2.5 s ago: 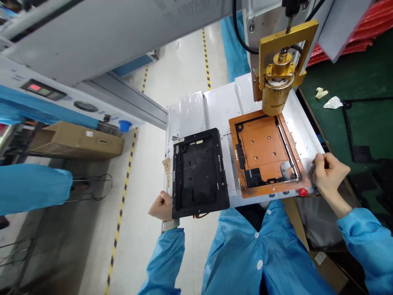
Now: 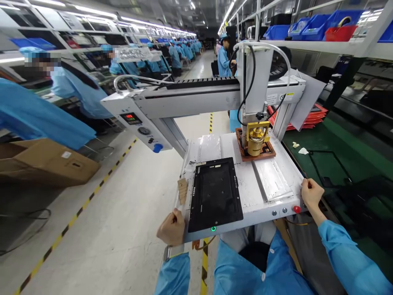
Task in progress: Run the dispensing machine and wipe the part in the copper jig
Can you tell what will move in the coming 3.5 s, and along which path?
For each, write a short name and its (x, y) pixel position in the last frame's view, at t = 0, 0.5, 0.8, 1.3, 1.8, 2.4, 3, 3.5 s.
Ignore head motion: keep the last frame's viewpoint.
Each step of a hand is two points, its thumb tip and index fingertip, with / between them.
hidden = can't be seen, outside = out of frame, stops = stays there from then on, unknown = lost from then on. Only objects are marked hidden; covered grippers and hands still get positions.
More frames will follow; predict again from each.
left hand: (63, 208)/(67, 220) (63, 208)/(67, 220) (62, 209)/(64, 223) (59, 210)/(61, 224) stops

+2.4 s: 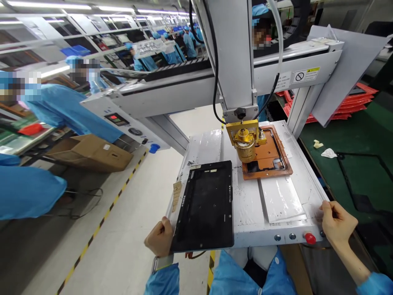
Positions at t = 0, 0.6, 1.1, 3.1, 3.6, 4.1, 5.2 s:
hinged copper jig lid: (266, 153) (266, 153) (266, 153) (266, 153) (266, 153) (266, 153) (278, 225)
left hand: (54, 216)/(56, 231) (54, 216)/(56, 232) (54, 216)/(57, 232) (51, 219)/(53, 236) (51, 219)/(52, 237) (52, 218)/(53, 235) (191, 262)/(183, 239)
right hand: (214, 200)/(211, 209) (214, 200)/(212, 208) (214, 200)/(213, 208) (217, 199)/(216, 208) (217, 201)/(215, 207) (210, 196)/(207, 202) (165, 211)/(158, 206)

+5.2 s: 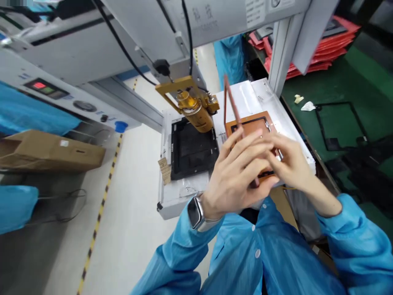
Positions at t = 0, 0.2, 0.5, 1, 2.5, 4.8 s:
white wiping cloth: (308, 107) (308, 107) (332, 111) (291, 92) (165, 139) hidden
hinged copper jig lid: (235, 127) (240, 139) (234, 145) (219, 140) (181, 147) (191, 136)
left hand: (167, 177)/(162, 166) (156, 174)/(156, 170) (148, 179)/(149, 173) (134, 180)/(139, 175) (107, 183)/(113, 185) (114, 183)/(124, 181)
right hand: (146, 149)/(141, 151) (176, 134)/(171, 134) (194, 107)/(192, 105) (188, 97)/(188, 103) (126, 152)/(126, 155) (122, 161)/(122, 166)

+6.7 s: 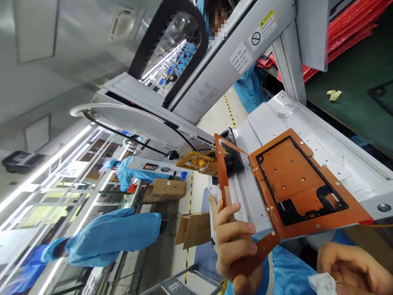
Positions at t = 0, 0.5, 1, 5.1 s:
hinged copper jig lid: (244, 201) (257, 208) (332, 223) (183, 174)
left hand: (126, 278)/(141, 251) (163, 288)/(138, 235) (157, 262)/(160, 239) (132, 265)/(139, 260)

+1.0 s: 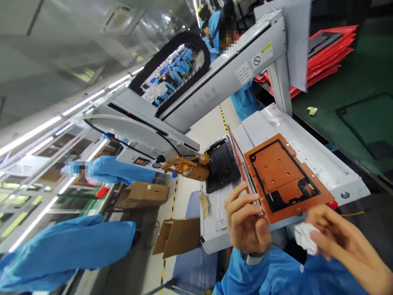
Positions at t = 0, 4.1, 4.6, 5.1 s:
white wiping cloth: (306, 237) hidden (201, 211) (229, 214)
hinged copper jig lid: (244, 176) (170, 159) stops
left hand: (151, 216)/(152, 206) (124, 245)/(130, 243) (130, 248)/(134, 260) (145, 271)/(142, 272)

